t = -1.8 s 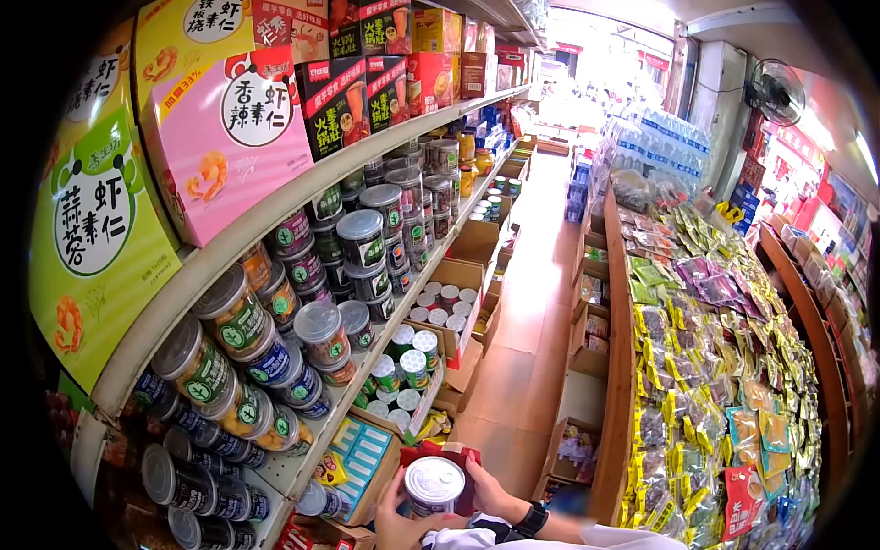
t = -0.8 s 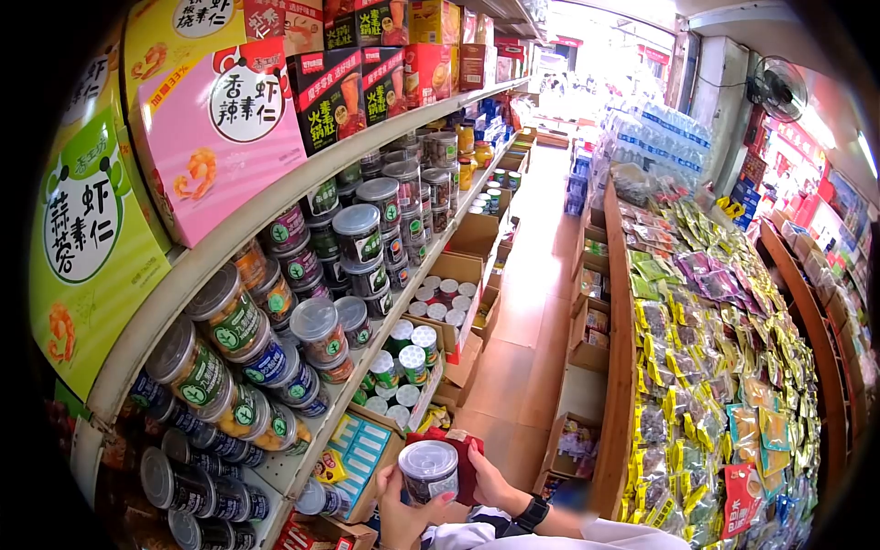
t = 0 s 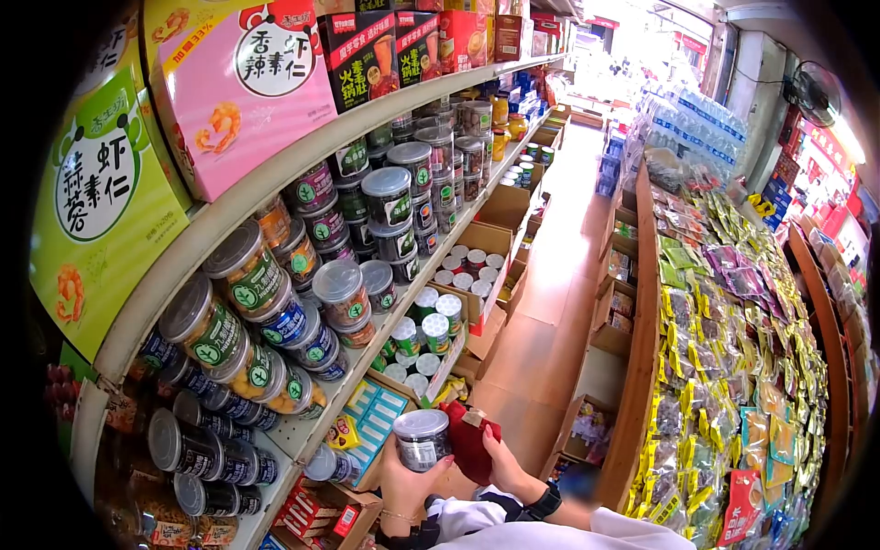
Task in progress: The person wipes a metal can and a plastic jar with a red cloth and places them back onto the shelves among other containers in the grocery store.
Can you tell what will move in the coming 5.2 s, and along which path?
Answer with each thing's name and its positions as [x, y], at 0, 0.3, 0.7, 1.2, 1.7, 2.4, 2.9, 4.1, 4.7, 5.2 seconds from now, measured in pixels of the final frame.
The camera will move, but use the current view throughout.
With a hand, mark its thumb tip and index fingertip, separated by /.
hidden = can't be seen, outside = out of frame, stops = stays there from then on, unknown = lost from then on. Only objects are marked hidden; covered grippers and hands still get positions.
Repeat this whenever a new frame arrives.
red cloth: [470, 441] [479, 425] [527, 446] [536, 447] [531, 449] [534, 432] [510, 441] [499, 442] stops
dark plum jar with blue label and silver lid: [421, 440] [460, 449] [487, 438] [497, 443] [488, 434] [506, 459] [478, 456] [471, 465] [463, 456] [454, 450]
left hand: [448, 459]/[405, 430] [478, 479]/[446, 436] [484, 462]/[465, 427] [506, 477]/[480, 427] [485, 455]/[467, 422] [522, 492]/[486, 432] [496, 481]/[458, 439] [483, 488]/[457, 445] [473, 473]/[442, 437] [477, 475]/[430, 433]
right hand: [485, 425]/[461, 423] [489, 421]/[463, 420] [539, 424]/[513, 413] [552, 436]/[527, 425] [550, 434]/[526, 422] [552, 422]/[523, 417] [522, 438]/[507, 449] [509, 428]/[486, 431] [517, 424]/[494, 420] [513, 431]/[490, 422]

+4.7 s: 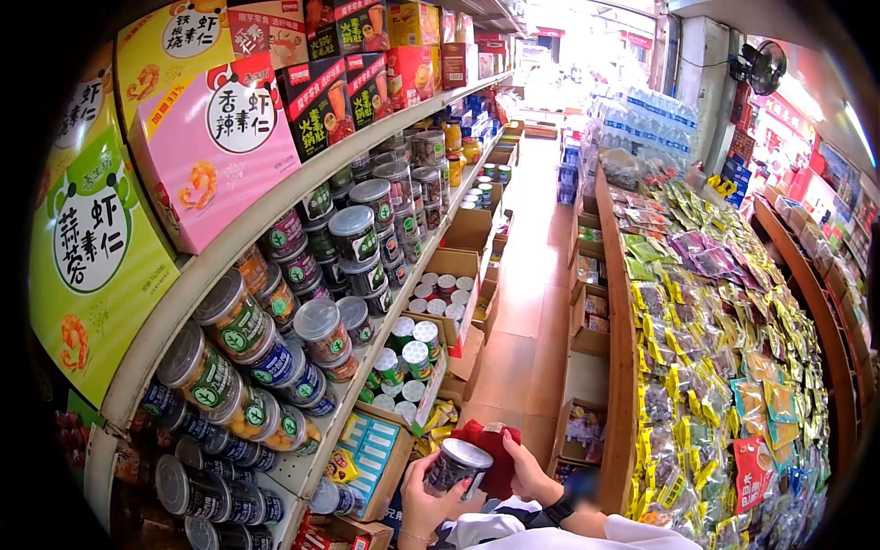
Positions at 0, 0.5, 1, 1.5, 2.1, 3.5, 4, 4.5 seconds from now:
red cloth: [494, 454] [488, 455] [489, 446] [491, 454] [477, 444] [476, 469] [510, 438] [511, 455]
dark plum jar with blue label and silver lid: [458, 469] [449, 464] [462, 471] [449, 465] [463, 474] [381, 475] [380, 491] [364, 443]
left hand: [470, 483]/[435, 454] [475, 485]/[423, 451] [481, 497]/[433, 458] [476, 492]/[417, 447] [490, 499]/[447, 459] [411, 484]/[362, 467] [409, 499]/[354, 478] [388, 446]/[344, 438]
right hand: [505, 432]/[482, 432] [501, 438]/[479, 434] [504, 431]/[480, 427] [508, 435]/[484, 434] [484, 439]/[463, 441] [490, 436]/[465, 455] [511, 424]/[502, 431] [517, 442]/[515, 447]

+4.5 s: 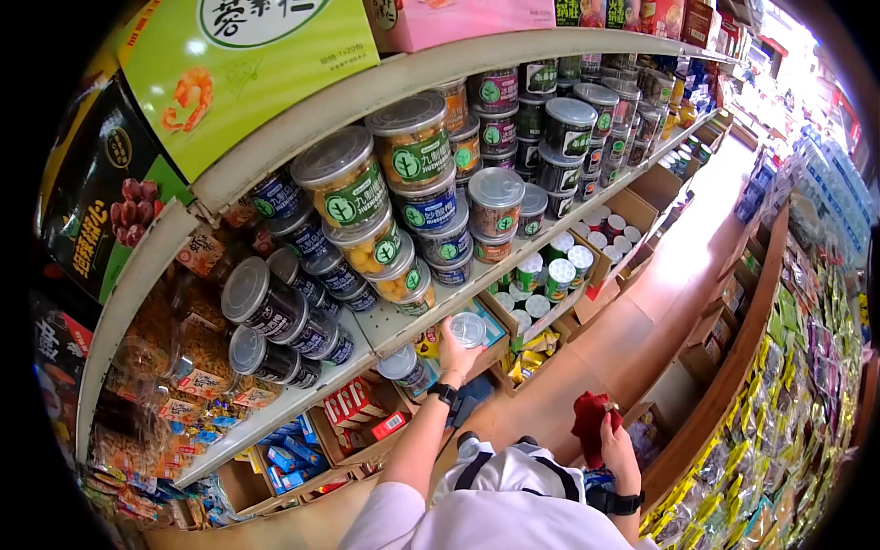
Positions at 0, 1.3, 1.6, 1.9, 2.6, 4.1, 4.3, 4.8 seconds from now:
red cloth: [591, 423] [590, 405] [593, 402] [584, 399] [555, 387] [543, 388] [537, 389] [562, 384]
dark plum jar with blue label and silver lid: [276, 195] [274, 201] [275, 203] [273, 212] [405, 363] [501, 370] [492, 366] [532, 393]
left hand: [486, 346]/[449, 316] [293, 188]/[243, 190] [297, 183]/[247, 183] [296, 198]/[235, 203] [459, 399]/[364, 346] [503, 405]/[464, 351] [512, 401]/[467, 349] [535, 429]/[507, 360]
right hand: [606, 415]/[599, 418] [611, 385]/[593, 400] [615, 385]/[598, 404] [605, 379]/[588, 399] [577, 374]/[555, 383] [560, 389]/[534, 370] [545, 398]/[521, 384] [574, 388]/[547, 369]

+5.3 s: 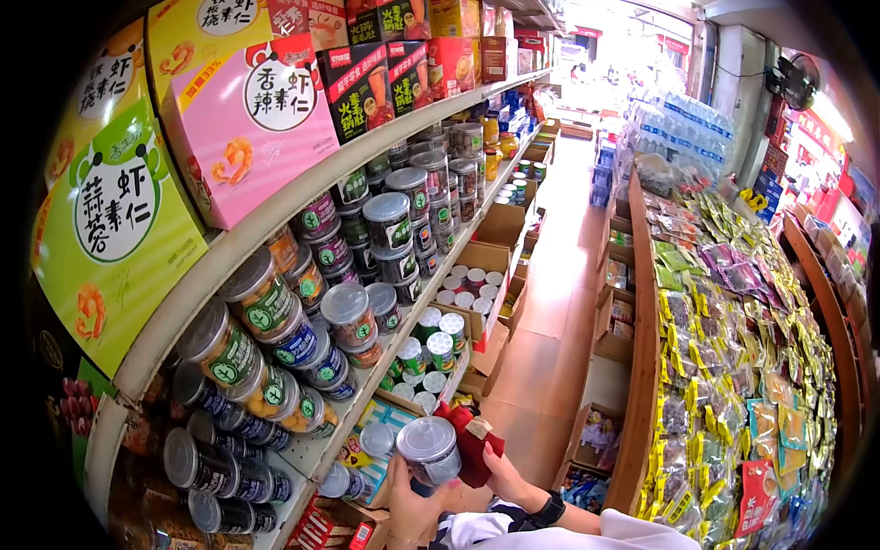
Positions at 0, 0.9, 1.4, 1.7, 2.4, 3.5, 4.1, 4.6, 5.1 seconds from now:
red cloth: [472, 440] [488, 444] [497, 442] [500, 441] [488, 446] [484, 446] [501, 440] [489, 438] [466, 441]
dark plum jar with blue label and silver lid: [430, 451] [442, 447] [460, 458] [466, 457] [441, 451] [449, 463] [470, 456] [467, 465] [446, 463]
left hand: [453, 479]/[412, 447] [450, 475]/[412, 444] [480, 485]/[439, 447] [474, 484]/[441, 443] [470, 470]/[425, 447] [477, 483]/[432, 454] [474, 486]/[439, 451] [486, 491]/[448, 445] [472, 484]/[432, 447]
right hand: [487, 440]/[462, 435] [506, 440]/[480, 433] [507, 442]/[485, 433] [511, 439]/[487, 429] [506, 443]/[483, 432] [498, 443]/[473, 435] [512, 432]/[486, 427] [506, 429]/[483, 426] [472, 455]/[460, 435]

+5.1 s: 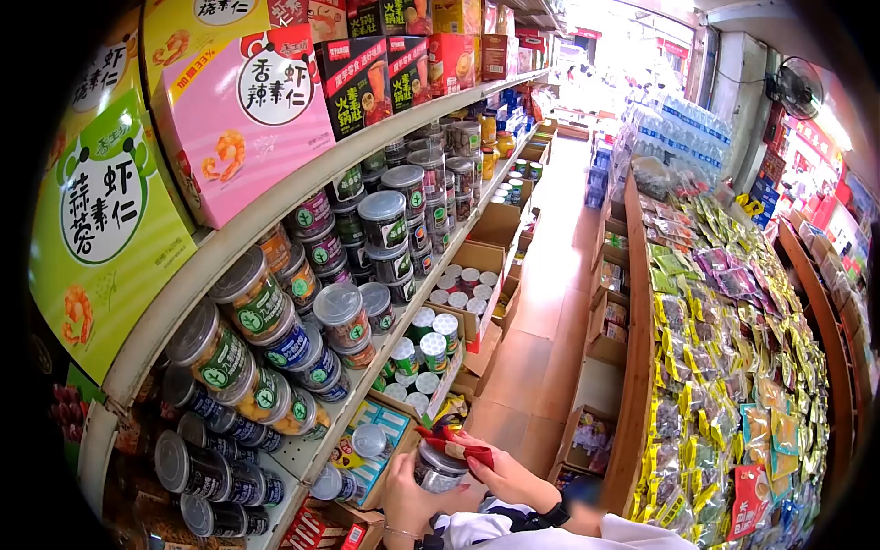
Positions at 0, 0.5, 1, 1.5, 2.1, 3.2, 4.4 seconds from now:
red cloth: [461, 446] [460, 443] [451, 448] [415, 455] [459, 451] [491, 440] [498, 444]
dark plum jar with blue label and silver lid: [440, 467] [450, 475] [429, 475] [442, 473] [441, 483] [449, 439] [392, 416]
left hand: [467, 489]/[426, 452] [469, 494]/[435, 454] [453, 494]/[406, 460] [471, 498]/[419, 455] [464, 494]/[399, 456] [465, 456]/[423, 418] [415, 429]/[373, 399]
right hand: [467, 460]/[454, 440] [461, 452]/[455, 444] [463, 449]/[447, 448] [473, 450]/[447, 449] [484, 439]/[458, 438] [503, 420]/[485, 417] [519, 424]/[500, 423]

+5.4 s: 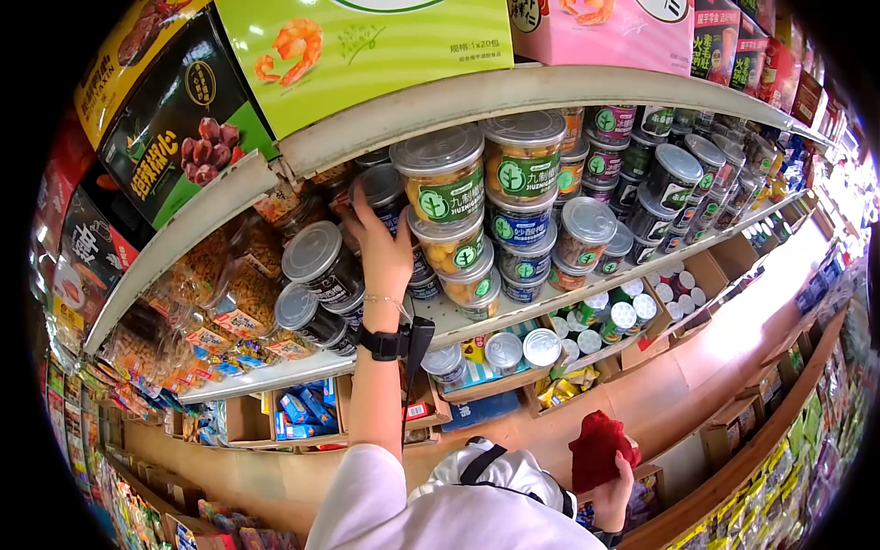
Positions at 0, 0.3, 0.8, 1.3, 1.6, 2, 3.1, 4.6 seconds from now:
red cloth: [600, 450] [587, 452] [565, 450] [562, 455] [558, 458] [536, 449] [506, 455] [513, 415]
dark plum jar with blue label and silver lid: [384, 197] [381, 210] [377, 237] [380, 257] [394, 279] [488, 384] [545, 465] [543, 455]
left hand: [400, 214]/[357, 183] [403, 229]/[369, 202] [409, 243]/[366, 226] [415, 267]/[370, 248] [431, 299]/[383, 277] [497, 428]/[474, 380] [364, 292]/[291, 259] [527, 487]/[541, 415]
right hand: [621, 454]/[614, 435] [612, 455]/[602, 436] [584, 458]/[580, 433] [580, 466]/[575, 439] [576, 468]/[569, 442] [572, 444]/[553, 425] [564, 460]/[538, 435] [568, 440]/[548, 427]

